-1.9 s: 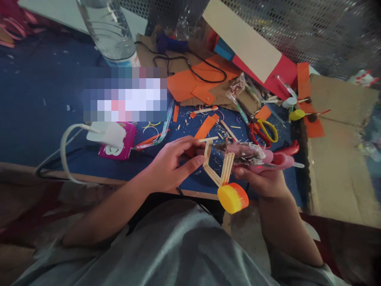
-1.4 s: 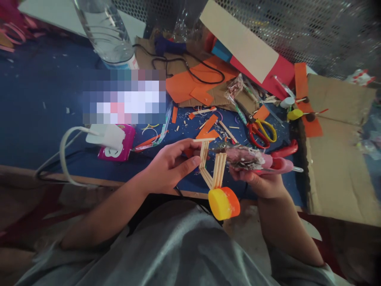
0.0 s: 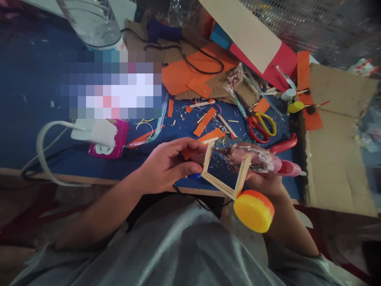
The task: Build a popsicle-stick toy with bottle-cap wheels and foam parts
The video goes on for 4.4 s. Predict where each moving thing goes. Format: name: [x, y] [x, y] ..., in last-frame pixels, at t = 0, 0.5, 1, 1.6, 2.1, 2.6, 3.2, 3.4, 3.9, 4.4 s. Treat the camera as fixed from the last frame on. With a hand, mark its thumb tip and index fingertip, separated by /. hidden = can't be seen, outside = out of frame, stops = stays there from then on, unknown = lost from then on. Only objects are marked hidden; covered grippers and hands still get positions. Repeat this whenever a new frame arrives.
popsicle-stick toy with bottle-cap wheels: [226, 188] [226, 189] [222, 191] [222, 191] [223, 194] [222, 192] [223, 194] [224, 195] [222, 196] [223, 199]
pink hot glue gun: [262, 161] [262, 160] [260, 161] [264, 162] [259, 165] [253, 173] [254, 170] [260, 167] [249, 177] [260, 163]
left hand: [206, 174]/[206, 155] [206, 174]/[207, 154] [203, 170]/[205, 155] [203, 173]/[206, 154] [206, 175]/[206, 157] [204, 175]/[204, 158] [206, 176]/[208, 159] [206, 174]/[207, 159] [205, 171]/[206, 159] [207, 178]/[206, 162]
right hand: [239, 176]/[229, 160] [238, 176]/[229, 161] [234, 180]/[227, 165] [231, 179]/[227, 161] [224, 172]/[228, 167] [231, 181]/[230, 177] [230, 182]/[232, 176] [234, 181]/[233, 172] [236, 191]/[231, 182] [229, 177]/[232, 168]

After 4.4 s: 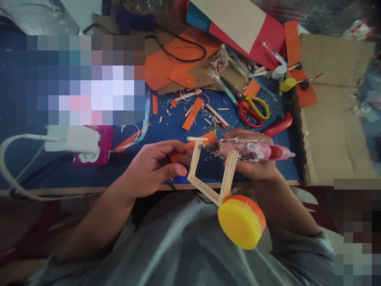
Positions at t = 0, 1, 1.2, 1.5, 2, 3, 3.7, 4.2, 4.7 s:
popsicle-stick toy with bottle-cap wheels: [212, 193] [212, 191] [210, 190] [211, 193] [212, 193] [212, 199] [213, 194] [221, 204] [220, 210]
pink hot glue gun: [249, 150] [244, 156] [240, 165] [247, 155] [247, 158] [244, 165] [240, 168] [264, 122] [281, 120]
long orange foam strip: [199, 141] [199, 141] [199, 141] [199, 141] [199, 141] [199, 141] [199, 141] [204, 146] [215, 146]
left hand: [192, 174]/[194, 157] [192, 172]/[194, 157] [189, 171]/[193, 158] [191, 176]/[193, 162] [192, 177]/[193, 161] [192, 185]/[197, 160] [195, 182]/[197, 158] [201, 195]/[209, 167] [200, 201]/[209, 161]
right hand: [219, 169]/[222, 159] [219, 172]/[219, 165] [224, 178]/[221, 174] [221, 170]/[221, 164] [222, 171]/[222, 167] [228, 181]/[226, 173] [228, 183]/[225, 175] [237, 133]/[231, 134] [232, 141]/[247, 134]

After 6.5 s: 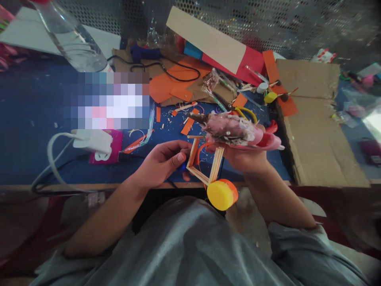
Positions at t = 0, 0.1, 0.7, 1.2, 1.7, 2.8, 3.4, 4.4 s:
popsicle-stick toy with bottle-cap wheels: [206, 178] [206, 178] [208, 178] [208, 175] [204, 179] [200, 183] [205, 186] [210, 182]
pink hot glue gun: hidden [237, 133] [225, 133] [223, 128] [228, 137] [226, 132] [229, 135] [234, 133]
long orange foam strip: hidden [200, 158] [198, 161] [198, 159] [197, 161] [195, 163] [198, 165] [201, 162]

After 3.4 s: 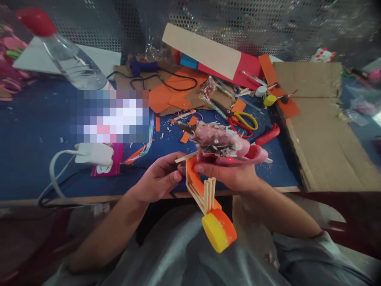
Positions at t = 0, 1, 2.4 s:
popsicle-stick toy with bottle-cap wheels: [204, 200] [209, 194] [203, 189]
long orange foam strip: [195, 179] [198, 174] [195, 169]
right hand: [190, 170]/[194, 158] [192, 160]/[197, 159] unknown

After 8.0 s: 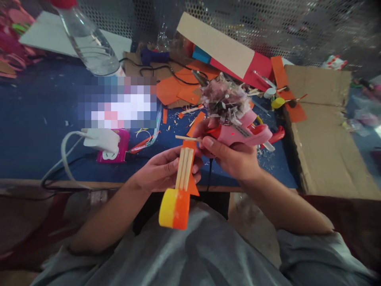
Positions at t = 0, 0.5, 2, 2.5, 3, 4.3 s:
popsicle-stick toy with bottle-cap wheels: [182, 180] [188, 176] [207, 176] [209, 175] [206, 180] [220, 119]
pink hot glue gun: [233, 118] [228, 118] hidden [242, 150] hidden [265, 100]
long orange foam strip: [190, 163] [193, 162] [193, 162] [194, 162] [194, 163] [218, 115]
left hand: [182, 160]/[197, 153] [183, 160]/[195, 156] [184, 162]/[193, 142] [184, 162]/[193, 141] [185, 162]/[196, 141] [213, 123]/[205, 109]
right hand: [203, 139]/[207, 130] [195, 144]/[198, 133] unknown

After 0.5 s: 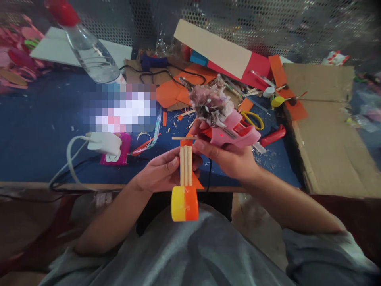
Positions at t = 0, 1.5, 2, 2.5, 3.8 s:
popsicle-stick toy with bottle-cap wheels: [186, 176] [204, 176] [206, 175] [203, 179] [217, 120]
pink hot glue gun: [221, 119] hidden [237, 150] hidden [261, 100]
long orange foam strip: [190, 163] [190, 162] [192, 162] [191, 164] [214, 116]
left hand: [181, 160]/[193, 157] [182, 163]/[191, 143] [182, 163]/[190, 142] [182, 163]/[193, 143] [209, 124]/[201, 111]

